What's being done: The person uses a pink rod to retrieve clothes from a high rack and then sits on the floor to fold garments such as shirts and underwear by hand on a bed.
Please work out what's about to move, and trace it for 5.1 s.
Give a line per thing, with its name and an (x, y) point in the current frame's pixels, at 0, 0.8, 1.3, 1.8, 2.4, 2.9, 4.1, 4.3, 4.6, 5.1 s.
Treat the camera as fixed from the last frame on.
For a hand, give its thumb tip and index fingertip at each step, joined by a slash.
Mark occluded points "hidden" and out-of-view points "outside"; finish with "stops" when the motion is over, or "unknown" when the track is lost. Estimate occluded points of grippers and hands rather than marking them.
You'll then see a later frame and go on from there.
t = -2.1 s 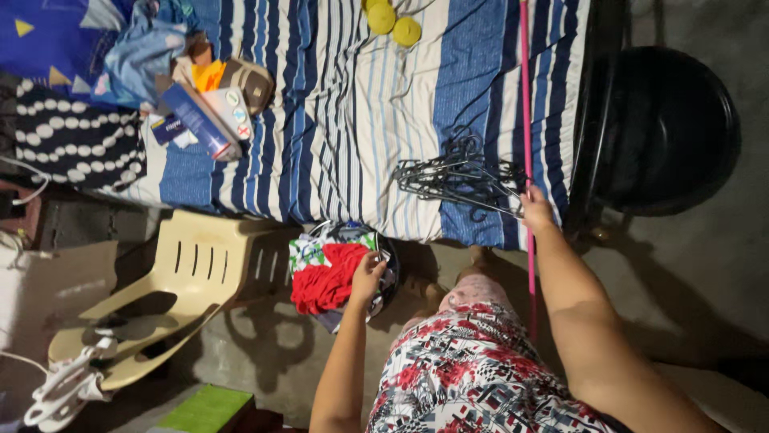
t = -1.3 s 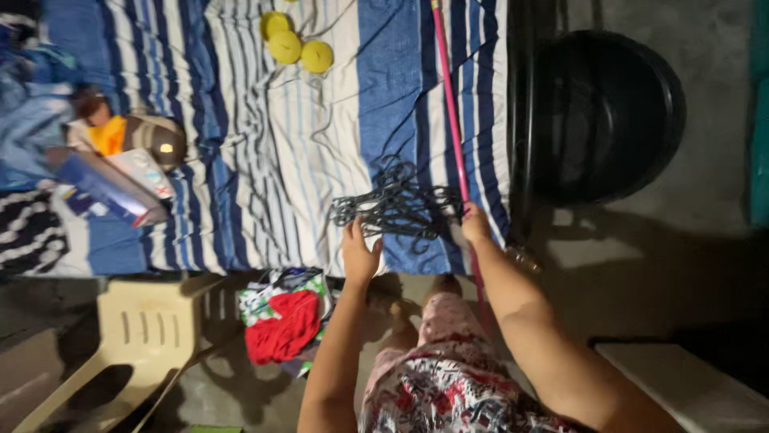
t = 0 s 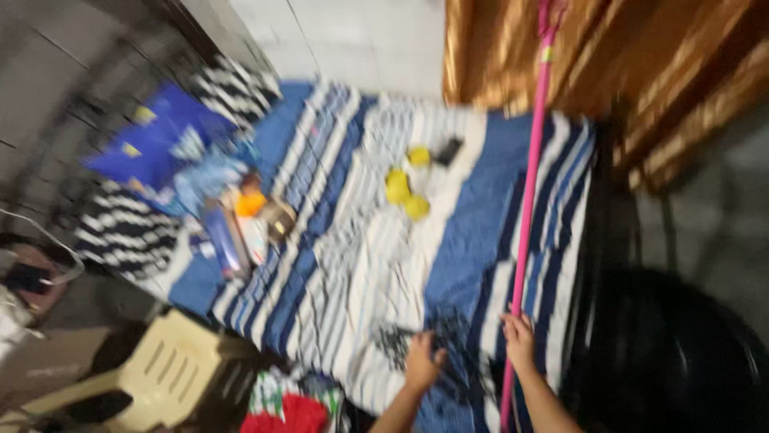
pink rod: (529, 210) (273, 90) (173, 97) (195, 9) outside outside outside outside outside outside
left hand: (444, 351)/(433, 329) (350, 208)/(352, 207) (215, 133)/(212, 122) (168, 158)/(97, 93) (62, 180)/outside (58, 192)/(2, 150) (72, 211)/(27, 173) (60, 216)/(17, 179) (47, 210)/outside (40, 203)/outside
right hand: (504, 314)/(496, 308) (412, 303)/(417, 281) (382, 287)/(385, 271) (313, 205)/(305, 209) (108, 107)/(112, 74) (116, 134)/(128, 107) (8, 26)/outside outside outside outside

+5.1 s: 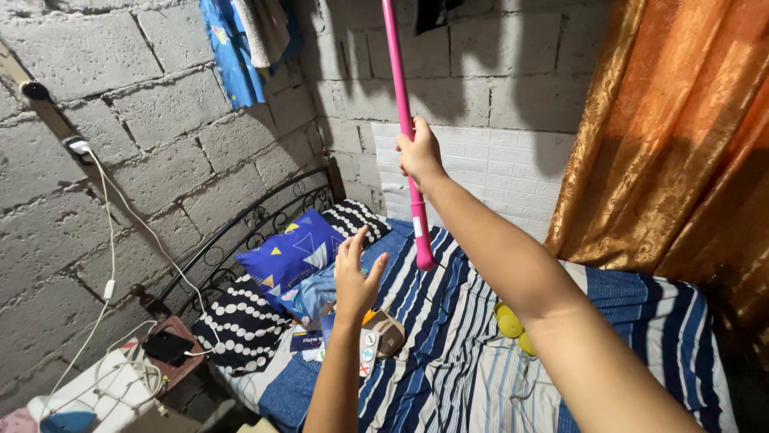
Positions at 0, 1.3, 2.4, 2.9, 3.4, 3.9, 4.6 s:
pink rod: (399, 78) (558, 41) (589, 128) (513, 111) (491, 18) (428, 12) (423, 28)
left hand: (386, 255)/(364, 227) (425, 250)/(410, 221) (636, 221)/(606, 187) (557, 201)/(525, 170) (465, 226)/(436, 182) (426, 211)/(401, 176) (417, 211)/(396, 178)
right hand: (397, 138)/(402, 126) (538, 127)/(549, 110) (615, 254)/(614, 222) (549, 267)/(540, 250) (493, 106)/(502, 74) (435, 71)/(444, 40) (445, 81)/(432, 77)

